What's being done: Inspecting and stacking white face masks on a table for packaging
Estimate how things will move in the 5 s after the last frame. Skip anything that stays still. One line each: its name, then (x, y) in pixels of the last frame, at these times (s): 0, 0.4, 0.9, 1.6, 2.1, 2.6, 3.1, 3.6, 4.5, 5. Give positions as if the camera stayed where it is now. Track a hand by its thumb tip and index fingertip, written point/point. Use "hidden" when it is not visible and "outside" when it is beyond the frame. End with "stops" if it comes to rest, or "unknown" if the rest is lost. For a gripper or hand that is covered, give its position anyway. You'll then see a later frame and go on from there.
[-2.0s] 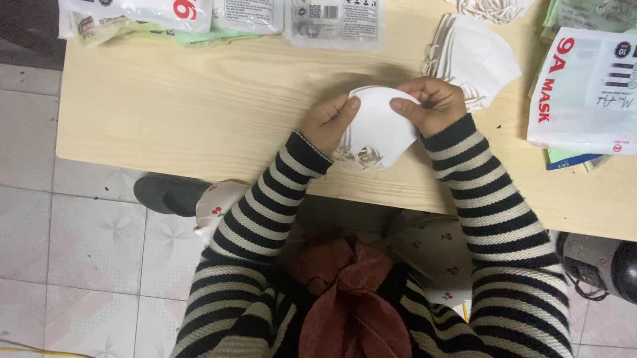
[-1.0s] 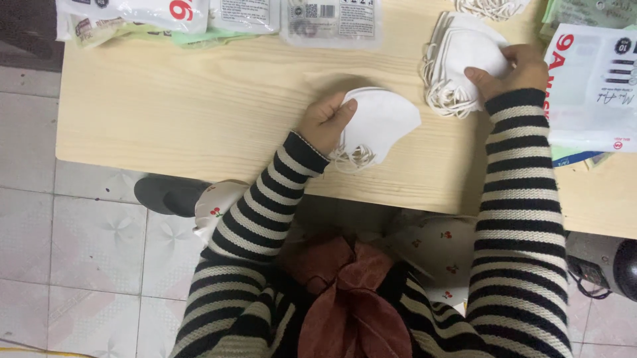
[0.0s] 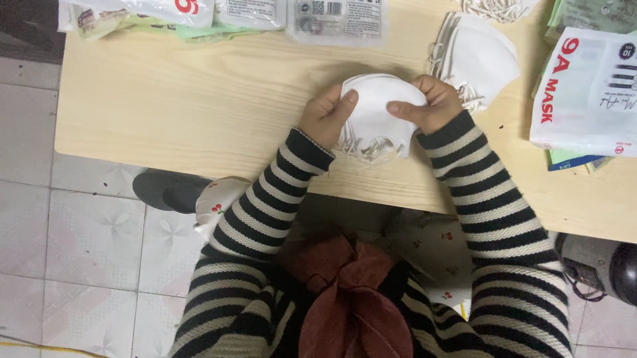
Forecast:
stack of white face masks: (372, 115) (380, 115) (380, 118) (378, 117) (357, 109) (375, 116) (377, 115) (380, 116) (382, 119) (383, 124)
single white face mask: (484, 60) (484, 60) (479, 59) (480, 64) (410, 106) (387, 111) (391, 110) (385, 111) (393, 118) hidden
left hand: (354, 92)/(364, 86) (354, 96)/(365, 91) (356, 97)/(368, 97) (355, 97)/(362, 103) (347, 88)/(355, 75) (352, 91)/(366, 84) (354, 90)/(366, 95) (362, 92)/(371, 97) (349, 89)/(367, 86) (364, 110)/(373, 95)
right hand: (388, 107)/(404, 96) (468, 55)/(471, 58) (472, 72)/(510, 47) (500, 58)/(513, 45) (428, 84)/(436, 75) (405, 88)/(415, 82) (407, 86)/(413, 80) (401, 88)/(411, 84) (412, 91)/(416, 91) (471, 57)/(468, 60)

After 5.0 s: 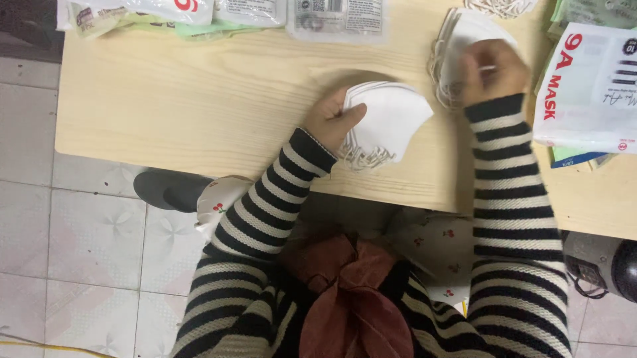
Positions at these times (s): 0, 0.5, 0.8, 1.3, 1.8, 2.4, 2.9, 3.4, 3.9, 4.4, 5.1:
stack of white face masks: (384, 121) (376, 118) (376, 117) (371, 110) (368, 111) (371, 95) (373, 103) (382, 116) stops
single white face mask: (475, 35) (478, 57) (477, 59) (480, 64) (401, 127) (454, 129) (460, 129) (388, 117) hidden hidden hidden
single white face mask: hidden hidden hidden hidden (485, 45) (485, 45) (485, 45) (485, 45) (476, 51) (478, 56) (412, 109)
left hand: (364, 107)/(373, 92) (357, 102)/(363, 91) (358, 103)/(365, 97) (353, 96)/(358, 84) (343, 78)/(355, 71) (342, 83)/(343, 68) (352, 89)/(357, 77) (363, 100)/(368, 85) (364, 101)/(371, 90) (365, 102)/(371, 86) (361, 95)/(369, 84)
right hand: (473, 53)/(469, 55) (471, 71)/(511, 36) (496, 63)/(506, 55) (507, 40)/(522, 41) (399, 91)/(411, 89) (461, 90)/(463, 89) (472, 85)/(468, 72) (414, 77)/(417, 82) (473, 70)/(507, 41) (467, 75)/(515, 36) (424, 86)/(427, 82)

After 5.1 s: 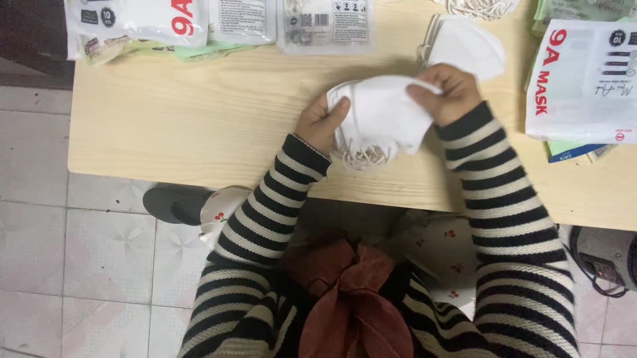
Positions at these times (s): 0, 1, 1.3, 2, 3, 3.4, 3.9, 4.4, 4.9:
stack of white face masks: (370, 123) (381, 119) (384, 129) (373, 137) (375, 137) (359, 120) (346, 138) stops
left hand: (347, 102)/(355, 91) (340, 86)/(351, 77) (350, 95)/(380, 94) (341, 99)/(365, 107) (377, 133)/(378, 114) (339, 90)/(326, 64) (321, 76)/(341, 127) (324, 80)/(333, 124) (324, 80)/(331, 123)
right hand: (408, 90)/(411, 86) (375, 128)/(382, 103) (371, 122)/(378, 101) (363, 124)/(371, 110) (376, 144)/(385, 133) (349, 128)/(364, 112) (365, 151)/(359, 133) (357, 155)/(355, 133) (359, 159)/(354, 144)

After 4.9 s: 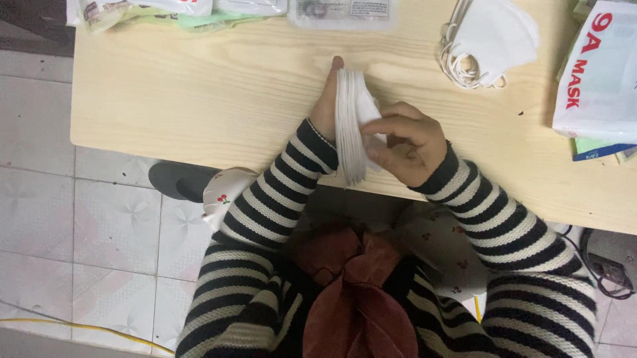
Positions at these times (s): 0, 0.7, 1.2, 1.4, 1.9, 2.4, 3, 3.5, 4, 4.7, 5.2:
left hand: (334, 58)/(339, 106) (338, 58)/(342, 106) (339, 58)/(345, 104) (339, 58)/(351, 104) (340, 57)/(351, 98) (342, 58)/(361, 101) (347, 61)/(345, 91) (343, 60)/(356, 103) (343, 58)/(363, 100) (342, 62)/(369, 76) (343, 60)/(356, 103)
right hand: (367, 148)/(362, 132) (371, 135)/(369, 108) (370, 143)/(366, 123) (377, 132)/(383, 92) (376, 138)/(375, 114) (371, 141)/(371, 120) (367, 148)/(371, 120) (382, 131)/(367, 114) (378, 139)/(372, 110) (379, 137)/(377, 105) (369, 145)/(370, 119)

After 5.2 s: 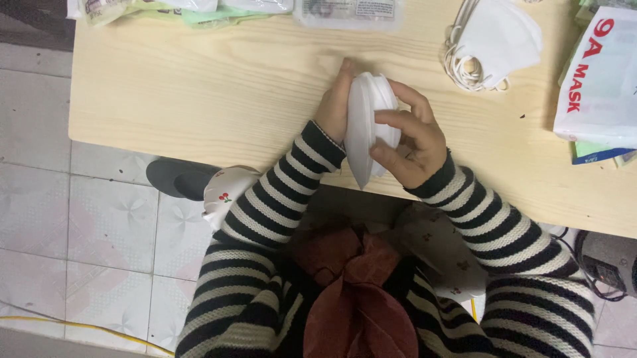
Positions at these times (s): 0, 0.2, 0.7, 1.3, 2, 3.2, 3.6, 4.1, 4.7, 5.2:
stack of white face masks: (370, 127) (370, 127) (370, 127) (343, 113) (259, 77) (344, 93) (416, 135) (502, 96) (509, 96) (382, 127)
white 9A mask bag: (602, 77) (602, 77) (602, 77) (602, 77) (609, 64) (358, 166) (332, 137) (360, 119) (298, 85) (318, 94)
left hand: (349, 57)/(361, 101) (348, 58)/(358, 95) (348, 58)/(361, 96) (345, 112)/(329, 83) (241, 70)/(250, 51) (352, 88)/(306, 45) (383, 98)/(355, 54) (327, 91)/(316, 88) (321, 142)/(311, 137) (342, 101)/(335, 96)
right hand: (373, 143)/(375, 117) (381, 139)/(375, 115) (378, 138)/(379, 111) (358, 113)/(359, 71) (539, 65)/(546, 82) (456, 84)/(455, 50) (418, 147)/(420, 127) (495, 97)/(502, 82) (509, 104)/(514, 69) (407, 134)/(406, 113)

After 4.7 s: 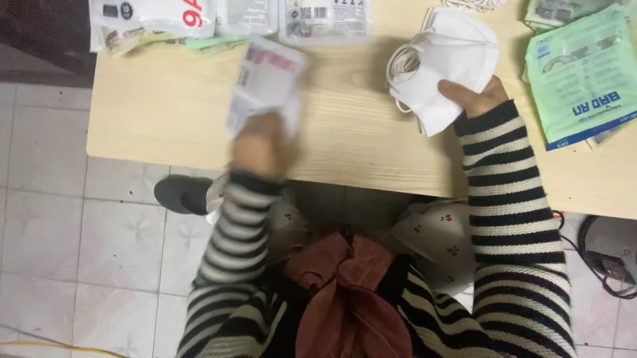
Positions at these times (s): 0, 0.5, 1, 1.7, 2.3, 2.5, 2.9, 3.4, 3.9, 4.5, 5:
stack of white face masks: (441, 80) (341, 122) (328, 119) (322, 123) (345, 118) (341, 119) (338, 124) (340, 104) (224, 73) (170, 54) (170, 54)
white 9A mask bag: (267, 89) (293, 102) (297, 90) (303, 89) (302, 94) (307, 87) (304, 87) (342, 120) (246, 85) (193, 55) (193, 55)
left hand: (289, 136)/(280, 131) (314, 106)/(308, 103) (327, 115)/(325, 112) (333, 126)/(323, 121) (338, 116)/(327, 113) (319, 118)/(318, 121) (332, 135)/(328, 98) (329, 137)/(311, 114) (233, 85)/(216, 86) (271, 64)/(249, 36) (370, 90)/(373, 85)
right hand: (438, 84)/(444, 58) (366, 125)/(364, 107) (350, 132)/(346, 116) (333, 112)/(324, 101) (357, 112)/(359, 98) (345, 113)/(350, 99) (338, 112)/(341, 119) (335, 124)/(341, 107) (358, 104)/(361, 85) (517, 43)/(522, 37) (445, 69)/(468, 32)

